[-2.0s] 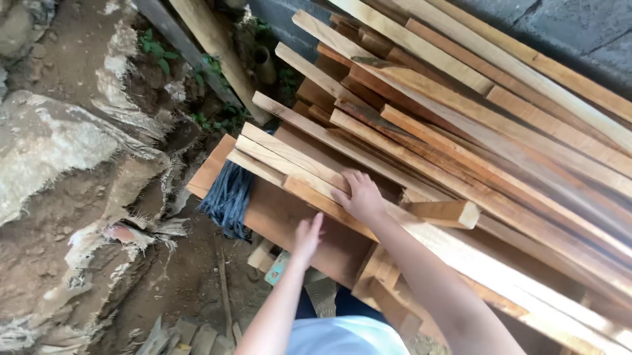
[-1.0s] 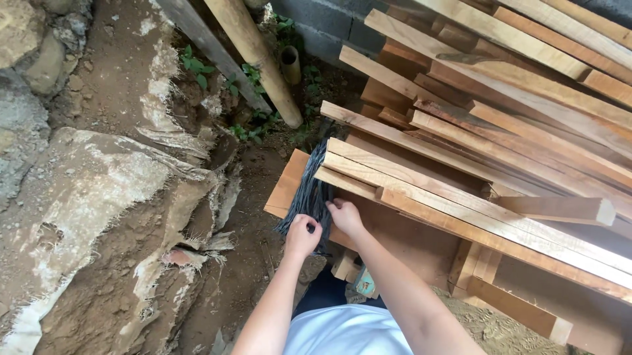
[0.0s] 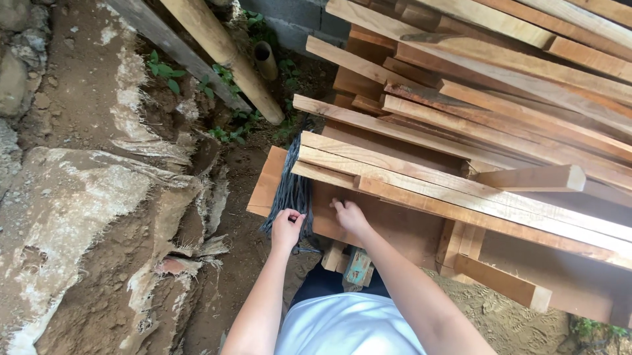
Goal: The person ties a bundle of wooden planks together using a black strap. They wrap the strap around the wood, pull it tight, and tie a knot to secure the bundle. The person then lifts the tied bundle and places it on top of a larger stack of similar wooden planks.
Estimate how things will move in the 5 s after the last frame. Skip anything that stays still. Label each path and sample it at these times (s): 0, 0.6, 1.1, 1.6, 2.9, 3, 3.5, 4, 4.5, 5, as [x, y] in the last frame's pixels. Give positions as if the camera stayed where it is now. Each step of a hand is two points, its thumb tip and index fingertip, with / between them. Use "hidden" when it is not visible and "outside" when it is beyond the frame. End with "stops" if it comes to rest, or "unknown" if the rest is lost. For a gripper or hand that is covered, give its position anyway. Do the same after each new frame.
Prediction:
black strap: [331, 205] [405, 219] [435, 208] [438, 208] [435, 204] [432, 197] [436, 192] [452, 193] [443, 198] [438, 198]
left hand: [304, 219]/[299, 219] [303, 215]/[297, 215] [361, 201]/[364, 204] [384, 201]/[390, 195] [458, 258]/[463, 244] [465, 250]/[472, 240] [453, 171]/[440, 177] [458, 186]/[450, 189] [446, 193]/[442, 192] [443, 191]/[440, 191]
right hand: [330, 201]/[334, 212] [402, 177]/[396, 186] [429, 158]/[426, 155] [415, 156]/[419, 163] [454, 172]/[449, 170] [449, 165]/[440, 168] [436, 186]/[432, 184] [454, 170]/[453, 184] [453, 191]/[449, 187] [451, 194]/[449, 197]

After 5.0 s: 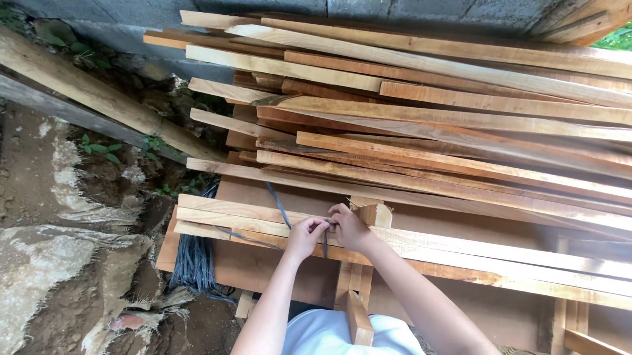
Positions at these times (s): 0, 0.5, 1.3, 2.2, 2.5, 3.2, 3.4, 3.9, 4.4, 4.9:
left hand: [327, 226]/[328, 225] [329, 223]/[328, 227] [329, 226]/[336, 238] [332, 244]/[335, 258] [331, 243]/[337, 255] [329, 235]/[333, 248] [331, 218]/[330, 231] [328, 230]/[330, 243] [330, 232]/[329, 249] [331, 232]/[330, 249]
right hand: [338, 226]/[335, 230] [334, 220]/[328, 225] [337, 190]/[331, 200] [331, 195]/[336, 205] [332, 210]/[332, 217] [333, 199]/[334, 209] [333, 198]/[337, 202] [330, 202]/[329, 206] [323, 193]/[332, 203] [332, 215]/[329, 217]

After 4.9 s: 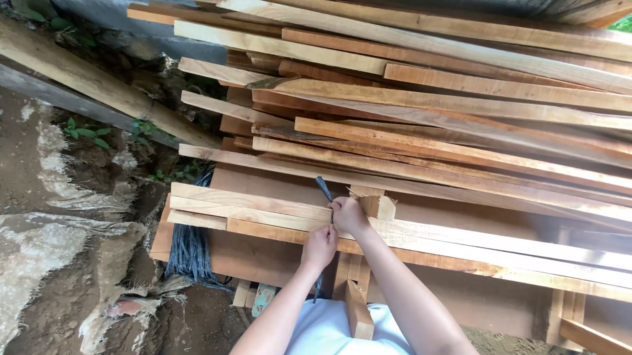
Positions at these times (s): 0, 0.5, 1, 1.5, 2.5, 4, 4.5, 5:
left hand: [333, 225]/[332, 242] [322, 221]/[323, 232] [334, 173]/[339, 171] [322, 208]/[327, 209] [329, 203]/[329, 201] [328, 185]/[330, 189] [335, 183]/[334, 184] [325, 199]/[323, 198]
right hand: [333, 207]/[330, 209] [333, 192]/[337, 191] [333, 198]/[331, 206] [334, 193]/[330, 202] [337, 215]/[333, 216] [326, 220]/[332, 220] [342, 207]/[344, 193] [329, 182]/[323, 188]

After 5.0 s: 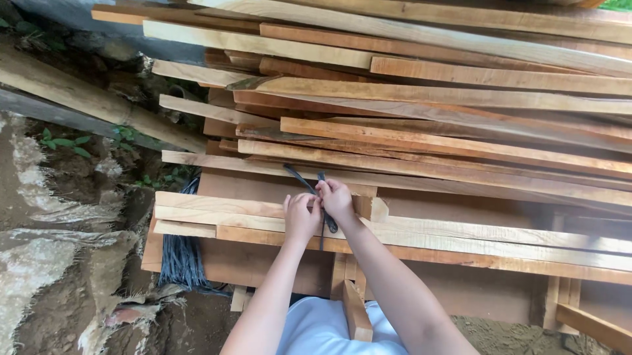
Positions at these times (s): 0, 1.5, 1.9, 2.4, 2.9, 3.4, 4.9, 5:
black strap: [325, 212] [329, 218] [325, 208] [311, 213] stops
left hand: [318, 201]/[317, 201] [329, 208]/[328, 208] [319, 232]/[311, 209] [321, 254]/[305, 227] [290, 265]/[293, 253] [174, 272]/[174, 268] [191, 267]/[194, 264] [192, 270]/[194, 266]
right hand: [322, 183]/[316, 189] [329, 176]/[320, 181] [323, 215]/[325, 195] [321, 209]/[321, 190] [318, 206]/[321, 181] [190, 271]/[193, 263] [177, 255]/[192, 249] [185, 248]/[193, 246]

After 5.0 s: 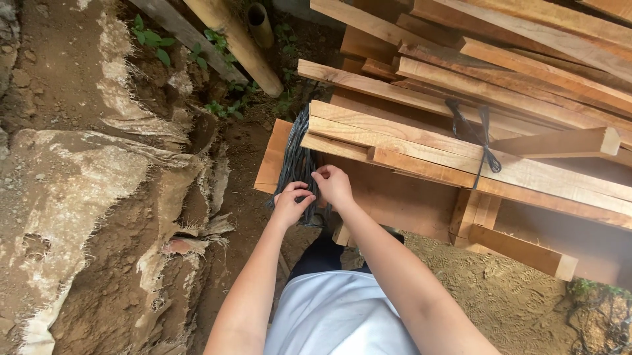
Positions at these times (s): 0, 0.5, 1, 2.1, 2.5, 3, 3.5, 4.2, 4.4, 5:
black strap: [315, 181] [365, 199] [483, 208] [619, 272] outside outside outside [625, 246] [612, 242] outside
left hand: [313, 199]/[313, 197] [314, 195]/[313, 194] [343, 197]/[338, 198] outside [612, 266]/[622, 219] [591, 259]/[620, 215] [589, 257]/[624, 216] [588, 260]/[616, 219] [589, 261]/[615, 219] outside
right hand: [313, 175]/[317, 176] [363, 190]/[355, 192] [480, 186]/[471, 192] outside/[630, 252] outside outside outside [628, 224]/[608, 229] [612, 221]/[597, 224] outside

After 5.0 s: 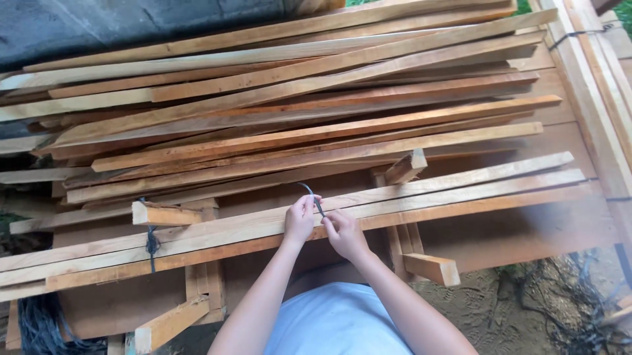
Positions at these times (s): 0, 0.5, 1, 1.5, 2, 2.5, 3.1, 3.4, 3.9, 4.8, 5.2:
black strap: [320, 209] [335, 225] [349, 270] [346, 268] [354, 267] [349, 236] [356, 200] [352, 199] [340, 176] [328, 165] [320, 176]
left hand: [312, 197]/[322, 200] [345, 265]/[343, 268] [315, 198]/[315, 194] [343, 203]/[331, 210] [348, 182]/[350, 191] [348, 200]/[348, 192] [345, 199]/[346, 191] [355, 198]/[350, 198] [347, 198]/[351, 189] [356, 189]/[359, 187] [349, 179]/[330, 186]
right hand: [325, 220]/[323, 223] [332, 227]/[327, 236] [335, 240]/[333, 249] [343, 247]/[340, 250] [357, 227]/[353, 242] [357, 230]/[346, 241] [357, 157]/[353, 172] [338, 155]/[337, 166] [350, 201]/[352, 198] [348, 195]/[347, 197] [352, 185]/[350, 199]

